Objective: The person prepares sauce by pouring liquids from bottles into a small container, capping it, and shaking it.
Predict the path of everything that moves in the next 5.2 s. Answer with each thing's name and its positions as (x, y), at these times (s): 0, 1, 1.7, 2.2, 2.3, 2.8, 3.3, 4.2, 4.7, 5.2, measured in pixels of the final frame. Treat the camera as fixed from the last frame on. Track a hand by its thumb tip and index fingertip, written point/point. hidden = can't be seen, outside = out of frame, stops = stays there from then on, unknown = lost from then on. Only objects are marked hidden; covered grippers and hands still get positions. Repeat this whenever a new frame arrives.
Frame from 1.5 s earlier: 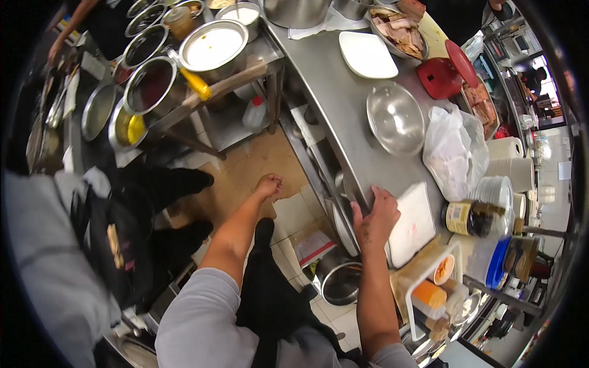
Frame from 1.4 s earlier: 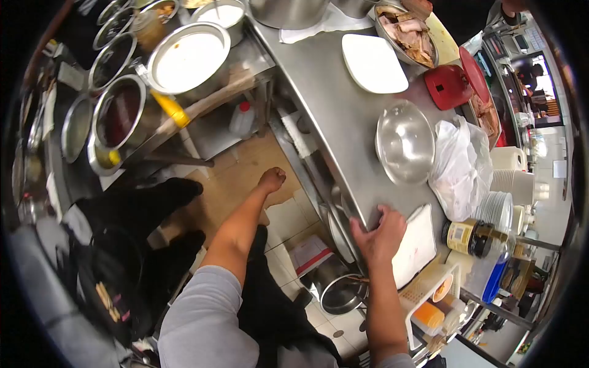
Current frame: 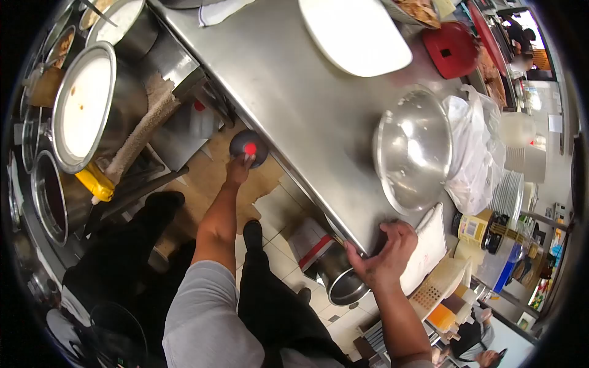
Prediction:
large dark sauce jug with yellow label: (248, 148) (279, 330) outside outside outside outside outside (452, 353) stops
red jug cap: (249, 148) (264, 331) outside outside outside outside outside (456, 352) stops
squeeze bottle of dark sauce: hidden hidden hidden (461, 359) (455, 349) (458, 324) stops
tan nozzle cap of squeeze bottle: hidden hidden hidden (467, 362) (463, 351) (465, 326) stops
large grey refrigerator door: hidden (473, 343) (473, 343) (473, 343) (473, 343) (473, 343) (473, 343) (473, 343) (488, 347) (482, 361)
left hand: (256, 159)/(249, 157) (274, 330)/(268, 332) outside outside outside outside outside (454, 354)/(452, 353) stops
right hand: (353, 245)/(386, 224) (452, 348)/(461, 341) (445, 358)/(454, 354) (462, 367)/(469, 362) (458, 355)/(464, 351) (460, 331)/(467, 325) (438, 344)/(444, 338) (488, 307)/(490, 305) (485, 308)/(488, 305) (474, 320)/(478, 317)

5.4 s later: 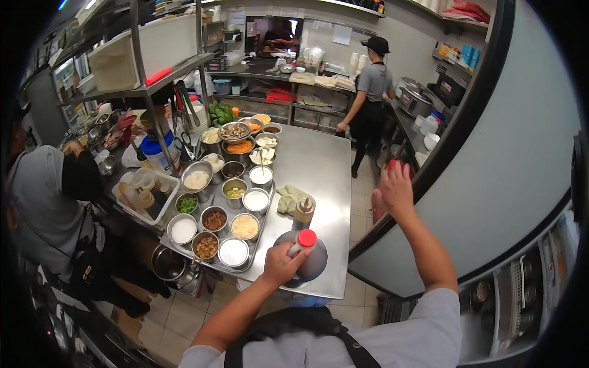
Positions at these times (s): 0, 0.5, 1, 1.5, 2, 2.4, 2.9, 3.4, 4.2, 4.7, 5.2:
large dark sauce jug with yellow label: (302, 255) (300, 255) (300, 255) (305, 254) (307, 255) (329, 252) (341, 253) (336, 233) (330, 216) (329, 189) (329, 189)
red jug cap: (306, 238) (306, 238) (307, 238) (307, 237) (308, 237) (335, 233) (343, 228) (346, 209) (347, 187) (338, 157) (338, 157)
squeeze bottle of dark sauce: (303, 215) (303, 215) (303, 215) (303, 215) (303, 215) (303, 215) (303, 215) (303, 215) (297, 215) (306, 248) (308, 262)
tan nozzle cap of squeeze bottle: (306, 205) (306, 205) (306, 205) (306, 205) (306, 205) (306, 205) (306, 205) (306, 205) (299, 205) (309, 242) (310, 258)
large grey refrigerator door: (502, 189) (482, 289) (471, 322) (478, 319) (479, 308) (513, 263) stops
left hand: (308, 251)/(294, 256) (306, 253)/(293, 257) (307, 253)/(297, 255) (307, 251)/(297, 253) (312, 251)/(300, 256) (341, 250)/(327, 251) (350, 247)/(336, 238) (345, 233)/(334, 226) (303, 223)/(292, 203) (322, 250)/(302, 239) (321, 267)/(305, 252)
right hand: (376, 189)/(386, 169) (417, 290)/(431, 284) unknown

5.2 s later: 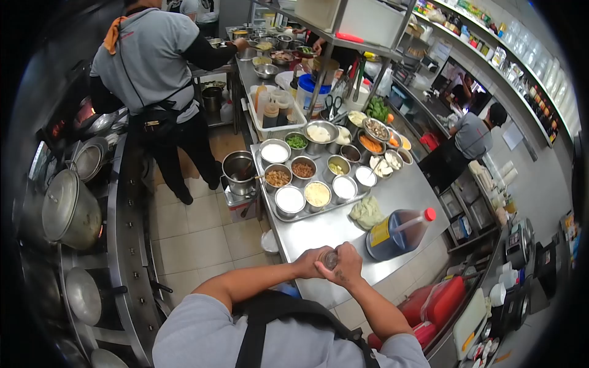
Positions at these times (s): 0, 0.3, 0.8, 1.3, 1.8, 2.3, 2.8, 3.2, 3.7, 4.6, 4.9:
squeeze bottle of dark sauce: (327, 262) (325, 254) (330, 246) (330, 244) (332, 244) (338, 244) (340, 243) (338, 232) (344, 227) (363, 228) (363, 228)
tan nozzle cap of squeeze bottle: (331, 259) (331, 250) (333, 242) (335, 238) (343, 234) (352, 230) (362, 225) (355, 261) (329, 261) (321, 230) (321, 230)
left hand: (329, 276)/(334, 254) (330, 269)/(334, 245) (337, 260)/(339, 236) (337, 258)/(339, 235) (340, 257)/(341, 232) (343, 256)/(344, 232) (343, 254)/(346, 230) (341, 244)/(338, 219) (343, 238)/(341, 220) (313, 245)/(303, 238) (313, 233)/(305, 224)
right hand: (317, 265)/(337, 255) (326, 253)/(343, 238) (326, 252)/(333, 229) (330, 245)/(339, 229) (333, 239)/(338, 232) (338, 239)/(348, 231) (356, 235)/(358, 215) (344, 260)/(358, 253) (316, 266)/(330, 253) (391, 236)/(402, 236) (406, 221)/(412, 220)

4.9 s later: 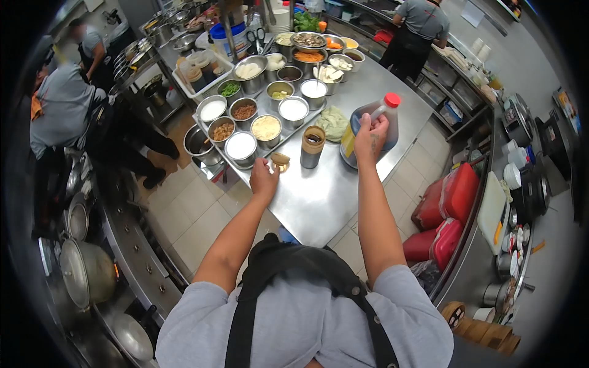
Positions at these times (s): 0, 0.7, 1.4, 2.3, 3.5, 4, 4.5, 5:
large dark sauce jug with yellow label: (370, 134) (368, 182) (358, 196) (356, 196) (345, 187) (351, 175) (357, 169) (357, 168)
red jug cap: (392, 99) (398, 150) hidden (385, 163) (316, 110) (236, 153) (201, 182) (202, 186)
left hand: (278, 168)/(266, 163) (385, 173)/(394, 155) (394, 172)/(384, 160) (378, 174)/(373, 151) (325, 112)/(309, 122) (241, 142)/(245, 159) (200, 177)/(209, 190) (201, 180)/(210, 193)
right hand: (366, 116)/(375, 114) (386, 167)/(387, 165) (373, 185)/(376, 176) (370, 180)/(372, 178) (336, 159)/(343, 157) (331, 148)/(344, 148) stops

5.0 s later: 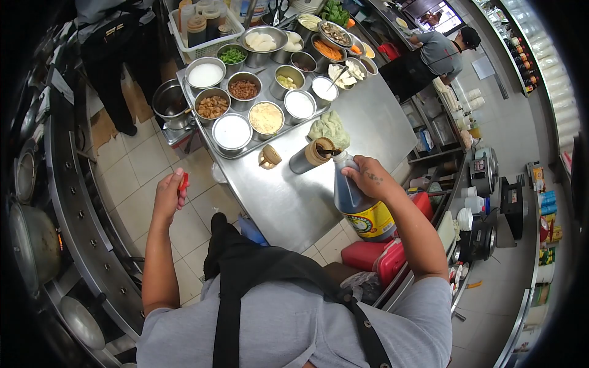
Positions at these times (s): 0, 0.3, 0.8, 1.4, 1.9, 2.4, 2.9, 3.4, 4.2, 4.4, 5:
large dark sauce jug with yellow label: (363, 201) (364, 199) (364, 198) (363, 198) (363, 198) (361, 198) (344, 221) (334, 242) (339, 231) (353, 235) (355, 238)
red jug cap: (184, 181) (186, 182) (185, 186) (188, 180) (189, 181) (197, 186) (338, 180) (356, 201) (381, 218) (378, 224) (383, 230)
left hand: (179, 168)/(186, 185) (182, 169)/(188, 185) (185, 175)/(187, 179) (190, 188)/(188, 172) (193, 189)/(191, 173) (202, 194)/(199, 178) (339, 195)/(338, 175) (362, 213)/(341, 198) (376, 232)/(389, 213) (372, 235)/(389, 218) (364, 233)/(398, 231)
right hand: (344, 170)/(352, 170) (344, 170)/(353, 171) (343, 170)/(352, 170) (342, 170)/(351, 169) (342, 168)/(350, 168) (343, 165)/(352, 165) (354, 195)/(357, 193) (345, 224)/(347, 218) (353, 231)/(352, 220) (353, 233)/(352, 222) (358, 236)/(370, 213)

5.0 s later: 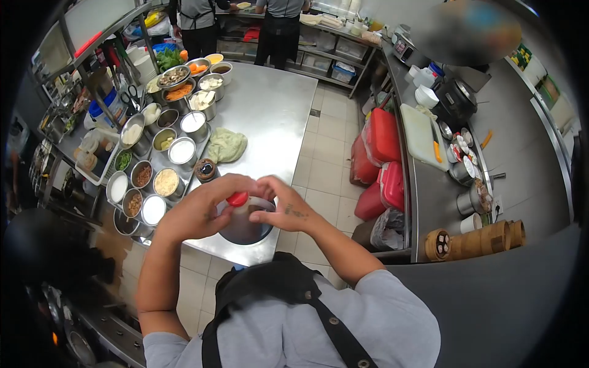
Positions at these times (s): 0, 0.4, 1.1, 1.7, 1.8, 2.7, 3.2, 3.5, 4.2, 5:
large dark sauce jug with yellow label: (245, 218) (229, 216) (206, 222) (211, 222) (211, 222) (228, 217) (232, 216) (239, 197) (255, 164) (255, 164)
red jug cap: (237, 198) (231, 195) (230, 198) (225, 198) (225, 198) (237, 195) (236, 193) (244, 166) (255, 129) (255, 129)
tan nozzle cap of squeeze bottle: (188, 204) (188, 204) (188, 204) (190, 204) (191, 203) (178, 215) (176, 218) (171, 223) (188, 197) (198, 169)
left hand: (229, 212)/(252, 187) (199, 224)/(197, 188) (187, 227)/(176, 213) (194, 211)/(185, 207) (193, 210)/(186, 207) (184, 224)/(183, 225) (183, 228)/(182, 228) (180, 233)/(179, 232) (199, 208)/(193, 201) (214, 185)/(195, 164)
right hand: (253, 214)/(254, 186) (234, 213)/(217, 193) (231, 217)/(221, 193) (222, 220)/(216, 175) (226, 215)/(227, 171) (228, 210)/(233, 184) (223, 201)/(229, 183) (230, 172)/(236, 157) (189, 222)/(198, 178) (205, 170)/(192, 162)

